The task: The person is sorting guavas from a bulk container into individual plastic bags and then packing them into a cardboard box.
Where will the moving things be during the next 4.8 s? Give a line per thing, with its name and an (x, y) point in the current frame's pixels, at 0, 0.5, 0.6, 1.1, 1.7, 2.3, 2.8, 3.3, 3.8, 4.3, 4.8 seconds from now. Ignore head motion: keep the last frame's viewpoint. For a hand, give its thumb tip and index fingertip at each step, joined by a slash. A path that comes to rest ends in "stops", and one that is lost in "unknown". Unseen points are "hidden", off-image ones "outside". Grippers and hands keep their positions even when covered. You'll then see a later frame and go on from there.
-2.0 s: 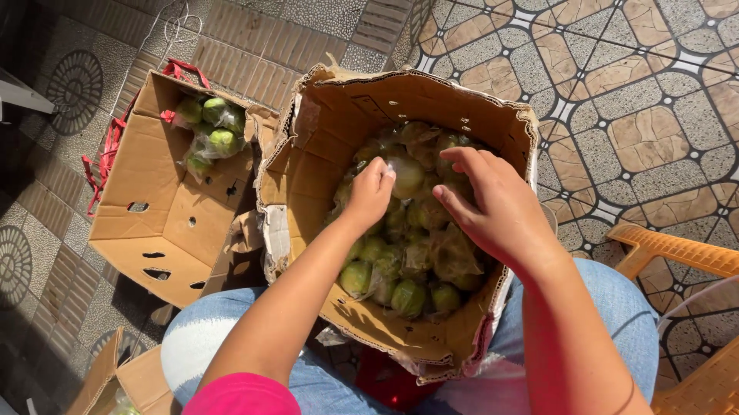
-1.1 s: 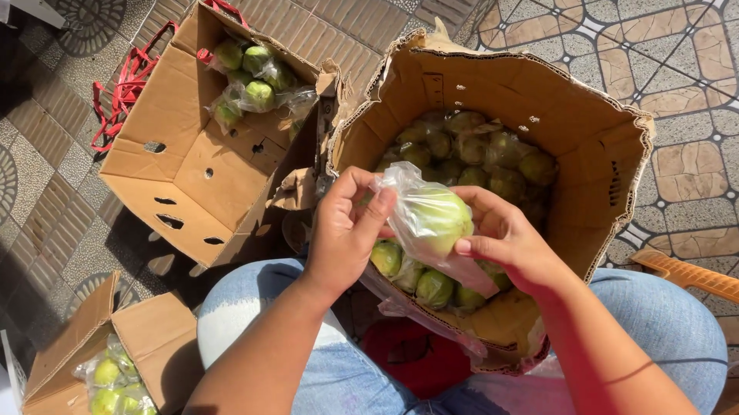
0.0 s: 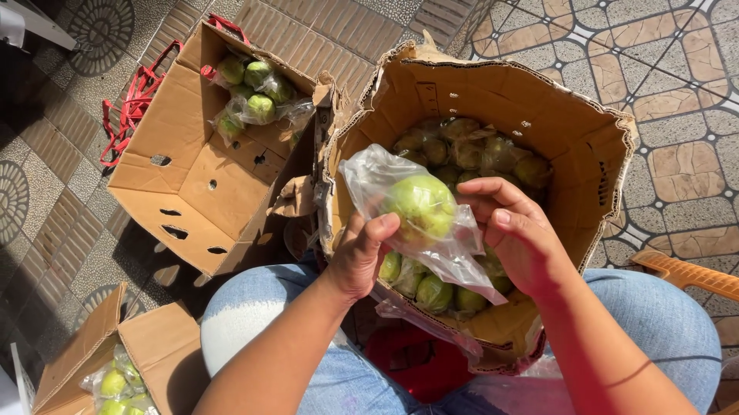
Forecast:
green guava in clear plastic bag: (420, 210) (452, 233) (451, 228) (440, 232) (433, 228) (433, 220) (437, 224) (442, 219) (447, 215) (437, 226) (437, 228)
left hand: (395, 215)/(396, 193) (423, 237)/(434, 196) (410, 224)/(431, 190) (431, 275)/(422, 196) (427, 266)/(402, 191) (428, 259)/(403, 188) (436, 262)/(414, 194) (421, 246)/(396, 209) (407, 246)/(401, 247) (442, 276)/(424, 192) (447, 270)/(423, 193)
right hand: (501, 215)/(463, 188) (460, 285)/(452, 198) (454, 278)/(463, 189) (427, 256)/(465, 216) (449, 270)/(441, 184) (470, 236)/(448, 196) (467, 239)/(449, 189) (468, 238)/(456, 185) (459, 251)/(470, 185) (450, 252)/(463, 185) (477, 228)/(461, 194)

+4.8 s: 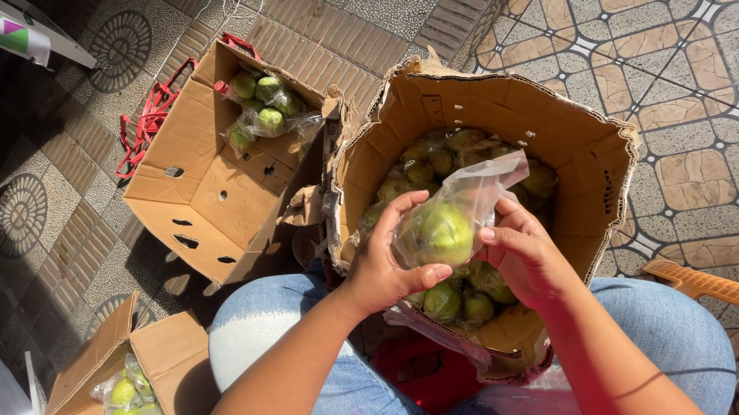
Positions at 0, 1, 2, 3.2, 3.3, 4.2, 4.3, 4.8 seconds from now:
green guava in clear plastic bag: (441, 233) (294, 165) hidden (284, 161) stops
green guava in clear plastic bag: hidden hidden hidden (510, 187) (505, 186) (472, 208) (471, 209) (477, 205)
left hand: (452, 273)/(428, 198) (296, 169)/(279, 176) (412, 200)/(407, 200) (460, 228)/(456, 224) (429, 204)/(426, 176) (474, 263)/(449, 187) (473, 265)/(442, 187) (464, 254)/(449, 187)
right hand: (481, 233)/(465, 200) (528, 193)/(520, 175) (544, 162)/(545, 150) (517, 194)/(501, 172) (502, 215)/(510, 164) (487, 230)/(480, 177) (492, 224)/(482, 177) (492, 225)/(481, 183)

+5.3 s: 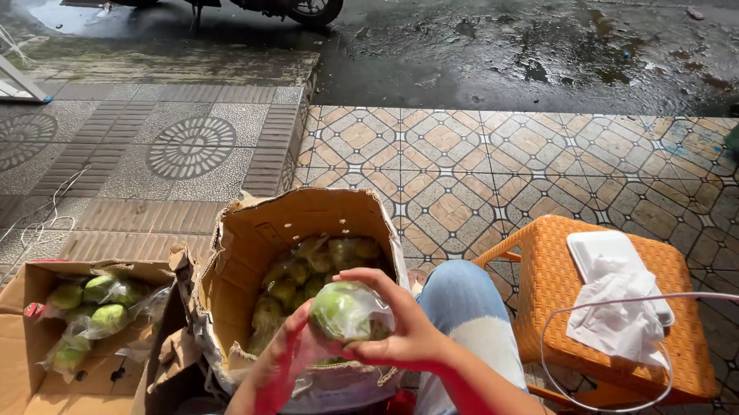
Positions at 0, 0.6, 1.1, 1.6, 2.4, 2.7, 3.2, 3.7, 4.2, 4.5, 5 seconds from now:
green guava in clear plastic bag: (344, 312) (321, 315) (355, 344) (346, 363) (357, 368) (356, 360) (349, 355) (345, 361) (340, 352) (337, 354) (334, 363)
left hand: (308, 308)/(348, 294) (317, 354)/(290, 297) (251, 361)/(257, 302) outside/(310, 326) outside/(351, 362) (352, 399)/(347, 349) (341, 387)/(327, 333) (339, 400)/(325, 340) (320, 384)/(301, 340) (336, 381)/(295, 340) (345, 399)/(296, 348)
right hand: (345, 350)/(340, 278) (346, 357)/(346, 274) (370, 396)/(367, 310) outside/(361, 319) (373, 413)/(365, 327) (369, 405)/(366, 326) (361, 397)/(367, 323) (354, 408)/(364, 334) (370, 361)/(350, 326) (364, 368)/(347, 334) (355, 387)/(334, 345)

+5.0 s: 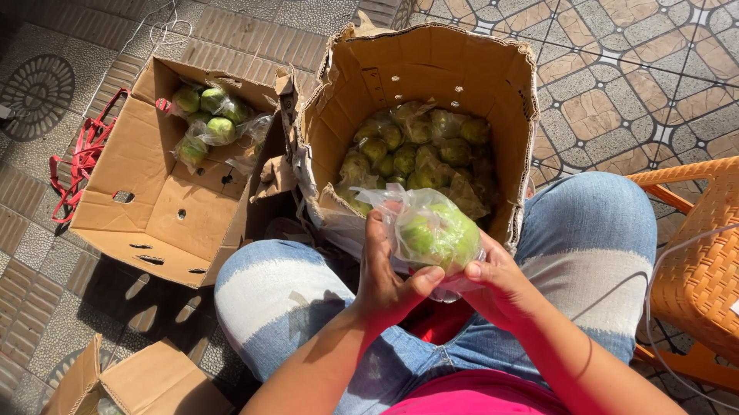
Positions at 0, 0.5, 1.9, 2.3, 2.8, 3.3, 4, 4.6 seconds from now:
green guava in clear plastic bag: (438, 236) (427, 215) (435, 238) (402, 253) (406, 259) (417, 264) (420, 263) (203, 177)
left hand: (441, 274)/(400, 207) (409, 224)/(424, 215) (411, 276)/(431, 220) (393, 296)/(399, 207) (400, 303)/(403, 219) (424, 310)/(415, 226) (426, 316)/(417, 224) (208, 189)/(186, 154)
right hand: (457, 267)/(438, 218) (427, 266)/(439, 220) (461, 278)/(476, 233) (438, 323)/(446, 312) (457, 284)/(460, 214) (440, 285)/(447, 233) (447, 287)/(457, 239) (445, 232)/(450, 190)

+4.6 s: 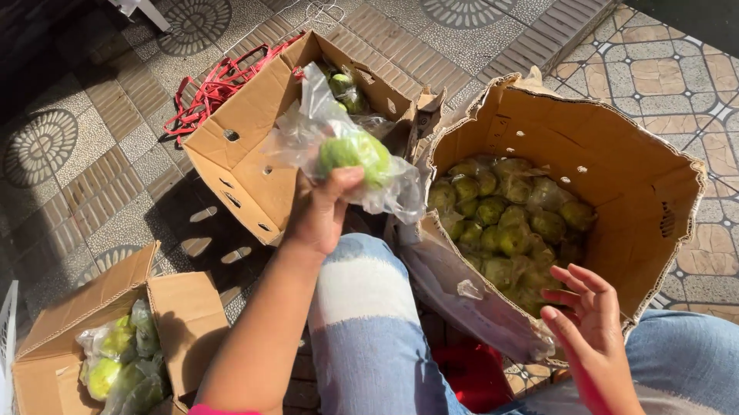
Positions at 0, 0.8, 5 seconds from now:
green guava in clear plastic bag: (353, 160) (320, 191) hidden
left hand: (356, 174)/(345, 133) (316, 186)/(287, 182) (513, 180)/(499, 186)
right hand: (549, 310)/(568, 271) (544, 283)/(544, 272) (635, 239)/(661, 201)

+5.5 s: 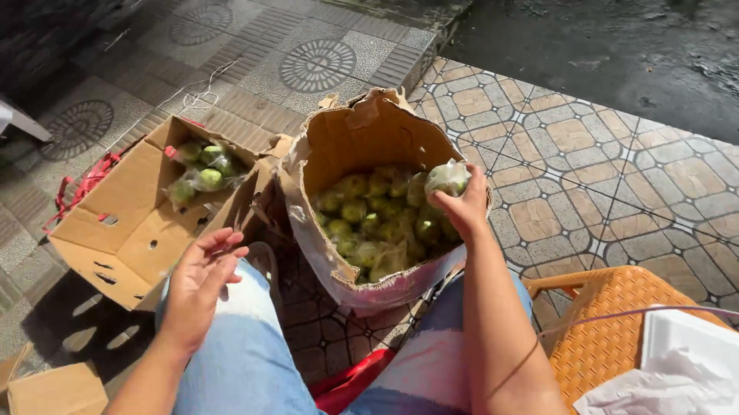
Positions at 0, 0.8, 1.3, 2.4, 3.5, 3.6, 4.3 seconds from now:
large green guava in clear plastic bag: (448, 182) (356, 184) (361, 184) (326, 196) (342, 199) (342, 203) (326, 197)
left hand: (235, 257)/(232, 234) (330, 173)/(362, 197) (360, 209)/(340, 157) (316, 193)/(322, 188) (322, 222)/(308, 155) (307, 188)/(303, 156) (336, 221)/(311, 187)
right hand: (437, 197)/(464, 169) (367, 188)/(364, 168) (385, 192)/(371, 178) (356, 198)/(363, 203) (349, 211)/(352, 192) (346, 223)/(357, 189) (360, 204)/(369, 184)

